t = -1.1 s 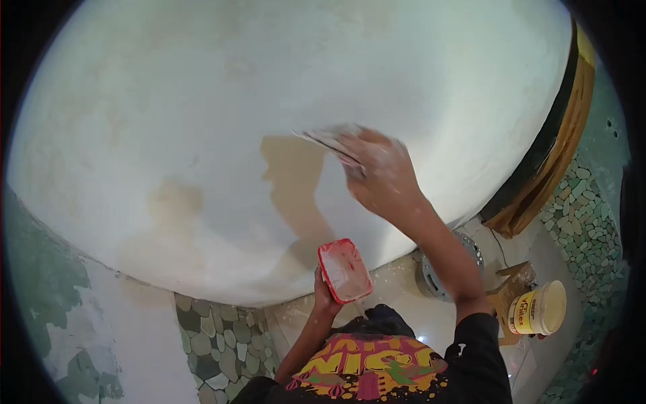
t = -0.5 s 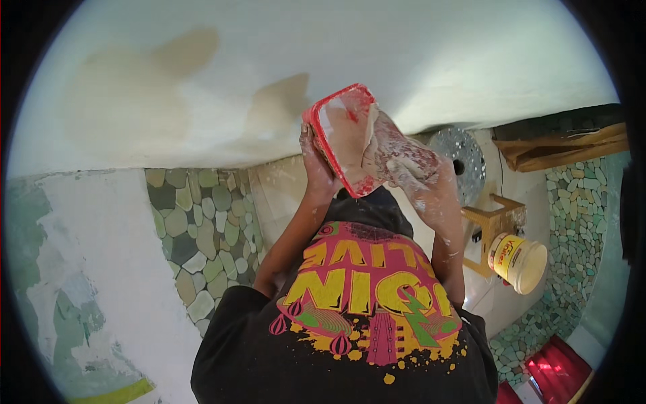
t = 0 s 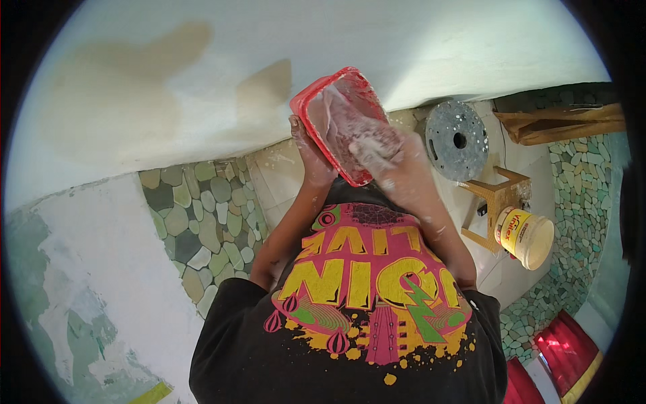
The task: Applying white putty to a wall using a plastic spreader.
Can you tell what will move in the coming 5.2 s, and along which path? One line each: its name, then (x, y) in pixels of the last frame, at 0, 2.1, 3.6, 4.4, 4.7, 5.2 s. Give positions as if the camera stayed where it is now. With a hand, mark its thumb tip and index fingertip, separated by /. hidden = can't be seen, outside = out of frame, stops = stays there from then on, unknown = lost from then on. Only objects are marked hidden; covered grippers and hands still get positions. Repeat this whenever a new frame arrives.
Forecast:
left hand: (291, 122)/(323, 95) (298, 112)/(317, 99) (300, 106)/(326, 95) stops

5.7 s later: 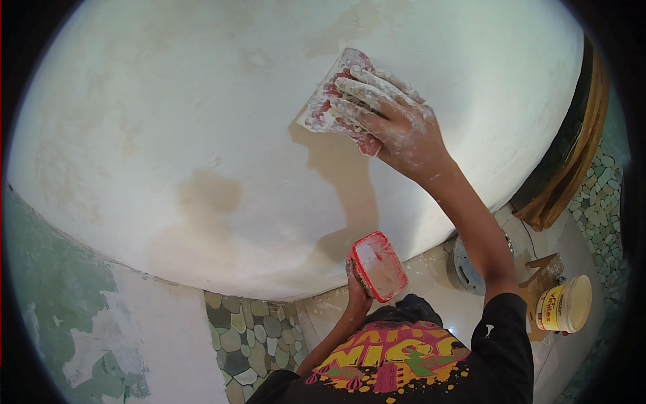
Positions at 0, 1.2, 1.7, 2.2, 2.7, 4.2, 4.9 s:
putty-covered red plastic spreader: (341, 101) (312, 58) (338, 76) (337, 75) (322, 74) (419, 32) (338, 55)
right hand: (355, 126)/(337, 102) (349, 90)/(326, 58) (371, 100)/(351, 80) (377, 103)/(353, 77) (366, 96)/(339, 69) (413, 48)/(416, 30) (370, 83)/(351, 51)

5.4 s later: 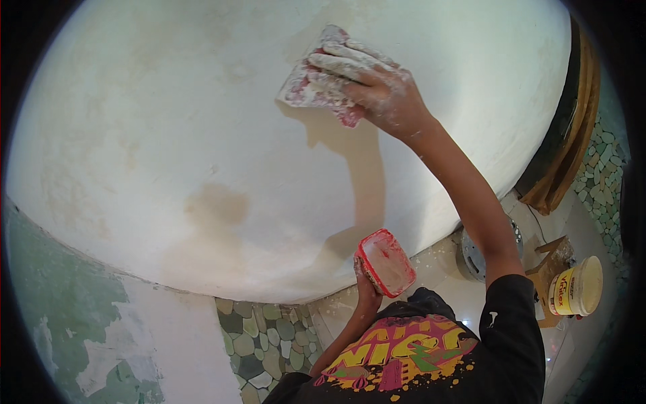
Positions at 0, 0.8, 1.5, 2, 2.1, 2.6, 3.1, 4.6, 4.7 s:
putty-covered red plastic spreader: (323, 79) (353, 65) (333, 51) (333, 62) (342, 23) (322, 32) (339, 40) (256, 91) (254, 113)
right hand: (345, 99)/(328, 82) (373, 92)/(360, 61) (347, 93)/(322, 62) (349, 82)/(315, 52) (356, 46)/(325, 14) (354, 42)/(314, 22) (358, 61)/(317, 30) (282, 105)/(246, 80) (274, 131)/(246, 106)

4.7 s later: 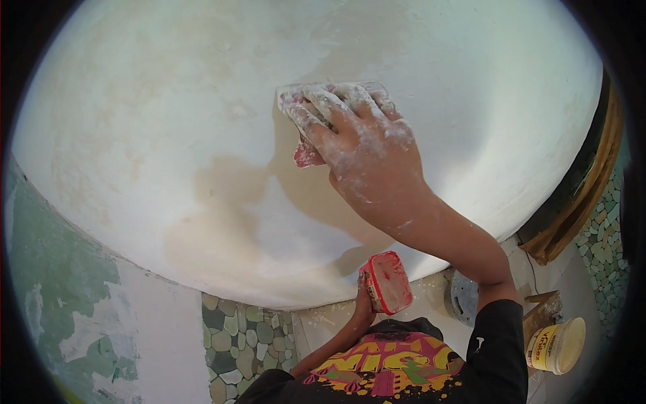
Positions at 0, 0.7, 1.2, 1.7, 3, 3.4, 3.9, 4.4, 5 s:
red plastic putty tub: (388, 283) (387, 284) (386, 283) (401, 267) (391, 275) (371, 280) (337, 300) (322, 303) (293, 300)
putty-covered red plastic spreader: (318, 116) (384, 34) (399, 194) (454, 251) (450, 260) (456, 210) (446, 66) (460, 43) (407, 46)
left hand: (360, 272)/(376, 266) (361, 275)/(376, 267) (359, 272)/(375, 264) (365, 257)/(382, 243) (372, 273)/(375, 253) (351, 279)/(367, 266) (321, 294)/(337, 283) (307, 294)/(324, 287) (278, 295)/(293, 288)
right hand: (334, 141)/(311, 107) (382, 78)/(357, 37) (398, 214)/(389, 185) (462, 266)/(461, 251) (454, 276)/(455, 257) (459, 231)/(455, 201) (456, 97)/(458, 64) (475, 95)/(469, 51) (438, 83)/(420, 45)

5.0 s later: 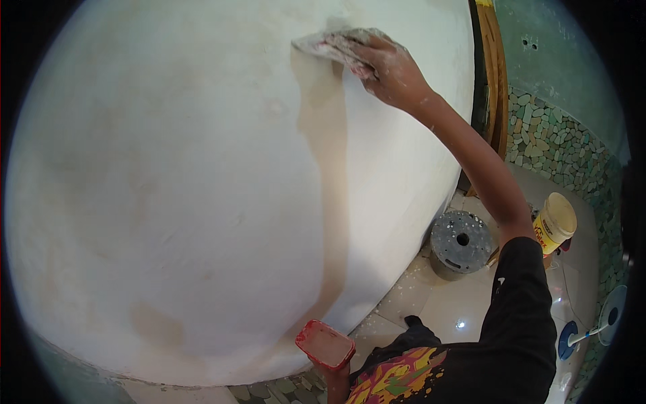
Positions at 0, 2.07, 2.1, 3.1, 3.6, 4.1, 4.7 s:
red plastic putty tub: (325, 344) (336, 329) (336, 329) (338, 324) (337, 325) (333, 328) (337, 323)
putty-covered red plastic spreader: (335, 48) (335, 72) (335, 69) (352, 49) (354, 42) (332, 68) (330, 89)
left hand: (308, 349)/(317, 334) (325, 332)/(327, 320) (322, 332)/(326, 320) (322, 327)/(328, 313) (320, 329)/(326, 316) (312, 333)/(320, 318) (314, 326)/(324, 311)
right hand: (366, 67)/(347, 43) (365, 107)/(349, 69) (361, 104)/(347, 66) (382, 82)/(367, 47) (393, 65)/(367, 37) (363, 94)/(342, 63) (360, 125)/(336, 88)

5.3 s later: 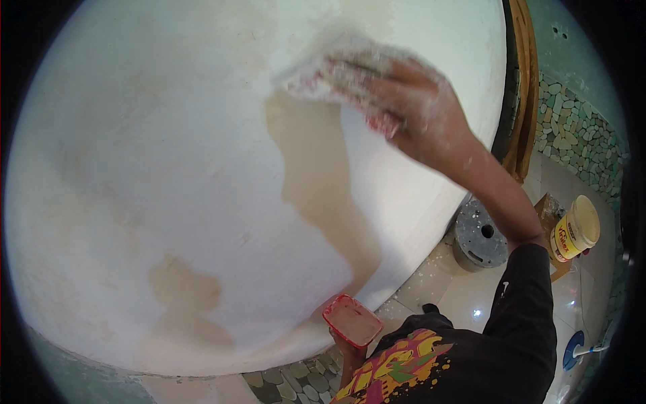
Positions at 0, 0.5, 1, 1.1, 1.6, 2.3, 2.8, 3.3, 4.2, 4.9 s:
red plastic putty tub: (352, 320) (357, 321) (361, 320) (363, 320) (372, 308) (380, 299) (383, 295) (382, 300) stops
putty-covered red plastic spreader: (333, 83) (336, 50) (358, 47) (360, 61) (375, 67) (357, 19) (337, 16) (325, 7) (311, 67) outside
left hand: (330, 324)/(340, 308) (335, 323)/(346, 308) (339, 322)/(350, 306) (341, 320)/(351, 305) (350, 306)/(361, 290) (356, 297)/(368, 282) (360, 296)/(372, 279) (358, 305)/(369, 287) (357, 304)/(370, 288) (359, 300)/(373, 284)
right hand: (369, 107)/(337, 73) (381, 79)/(348, 48) (390, 77)/(363, 46) (393, 83)/(370, 55) (392, 93)/(375, 58) (386, 49)/(367, 19) (367, 40)/(354, 22) (348, 31)/(335, 13) (356, 85)/(317, 51) (362, 1)/outside

